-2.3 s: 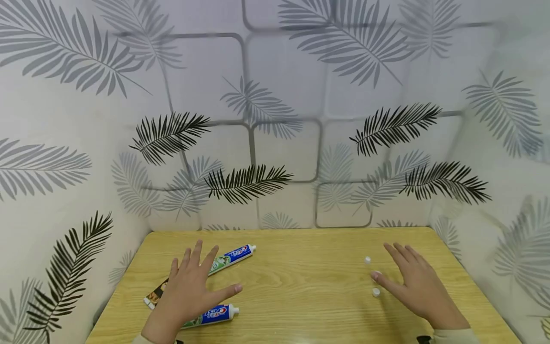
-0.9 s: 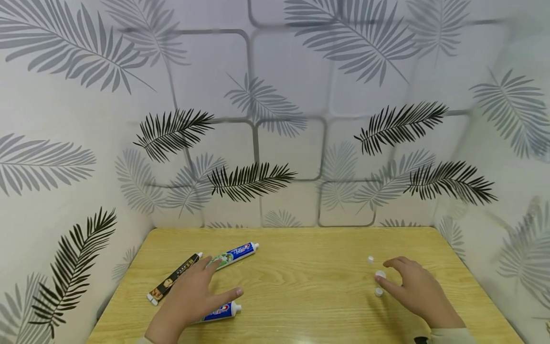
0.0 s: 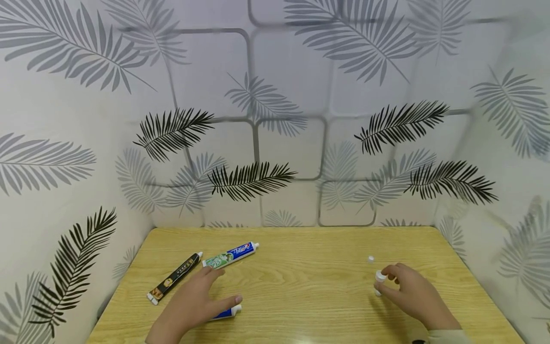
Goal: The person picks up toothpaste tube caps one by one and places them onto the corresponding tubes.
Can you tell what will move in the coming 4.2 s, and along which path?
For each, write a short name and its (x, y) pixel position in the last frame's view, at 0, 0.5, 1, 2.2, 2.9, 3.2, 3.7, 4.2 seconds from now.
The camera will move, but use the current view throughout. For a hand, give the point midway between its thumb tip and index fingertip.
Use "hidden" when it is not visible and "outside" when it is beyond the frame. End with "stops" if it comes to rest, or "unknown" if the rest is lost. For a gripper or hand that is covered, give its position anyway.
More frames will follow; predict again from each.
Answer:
left hand: (238, 274) (239, 285) (236, 293) (236, 298) stops
right hand: (369, 271) (368, 274) (368, 275) (367, 279) (366, 282) stops

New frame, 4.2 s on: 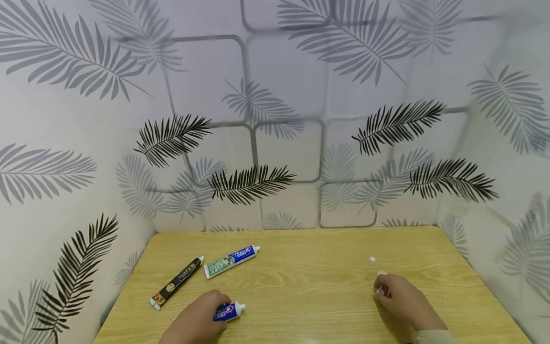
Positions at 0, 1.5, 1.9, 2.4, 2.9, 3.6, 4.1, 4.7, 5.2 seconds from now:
blue and green toothpaste tube: (217, 314) (259, 304) (267, 301) (266, 299) (269, 300) stops
small white cap: (380, 291) hidden hidden (324, 281) (325, 284) (319, 287) (316, 286) (307, 289) (303, 292)
left hand: (235, 303) (275, 292) (282, 291) (283, 290) (286, 291) (288, 294) stops
right hand: (367, 284) (337, 274) (328, 269) (316, 273) (318, 277) (313, 278) (308, 278) (304, 280) (301, 282)

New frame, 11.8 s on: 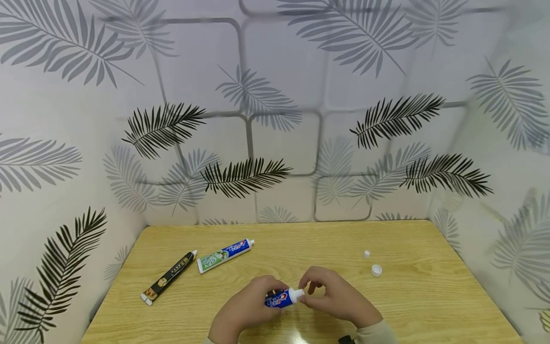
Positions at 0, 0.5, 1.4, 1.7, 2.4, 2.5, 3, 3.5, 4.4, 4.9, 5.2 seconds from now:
blue and green toothpaste tube: (268, 301) (268, 301) (271, 304) (271, 305) (272, 306) (273, 307) (275, 309) (276, 311) (273, 313) stops
small white cap: (299, 294) (299, 295) (302, 299) (303, 301) (304, 302) (304, 303) (306, 306) (307, 309) stops
left hand: (288, 293) (288, 293) (291, 296) (291, 297) (292, 298) (292, 299) (293, 300) (292, 300) (288, 298) (277, 290) (269, 281)
right hand: (297, 285) (297, 285) (300, 289) (300, 290) (302, 291) (302, 290) (303, 285) (301, 282) (327, 271) (341, 262) (347, 257)

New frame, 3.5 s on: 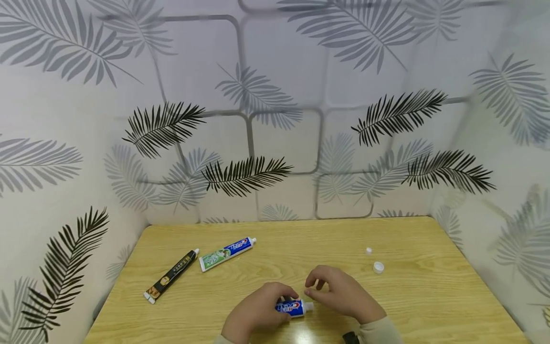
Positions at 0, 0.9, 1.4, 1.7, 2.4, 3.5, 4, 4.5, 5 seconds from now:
black toothpaste tube: (172, 275) (172, 275) (172, 275) (172, 275) (172, 275) (172, 275) (172, 275) (172, 275) (181, 269)
left hand: (295, 298) (291, 296) (280, 288) (272, 280) (251, 272) (227, 268) (215, 262) (202, 259) (196, 262)
right hand: (304, 280) (329, 269) (343, 260) (349, 254) (359, 255) (364, 257) stops

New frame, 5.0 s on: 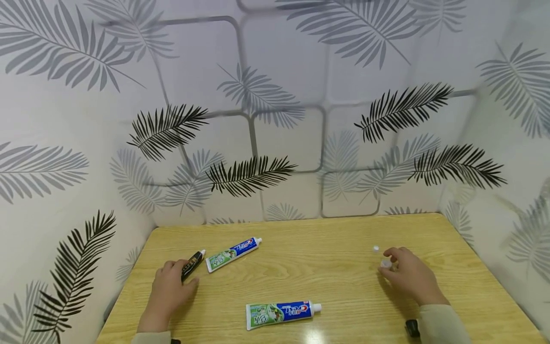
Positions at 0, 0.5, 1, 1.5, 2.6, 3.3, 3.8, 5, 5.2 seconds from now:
black toothpaste tube: (187, 270) (185, 271) (187, 271) (186, 272) (200, 267) (235, 272) (251, 277) (279, 283) (281, 283)
large white cap: (386, 264) (386, 263) (387, 264) (386, 265) (385, 265) (382, 265) (375, 266) (342, 268) (337, 271)
left hand: (202, 263) (199, 262) (198, 260) (196, 265) (209, 259) (242, 261) (258, 262) (282, 268) (284, 270)
right hand: (373, 255) (376, 258) (375, 259) (376, 261) (373, 259) (370, 260) (365, 260) (336, 261) (331, 264)

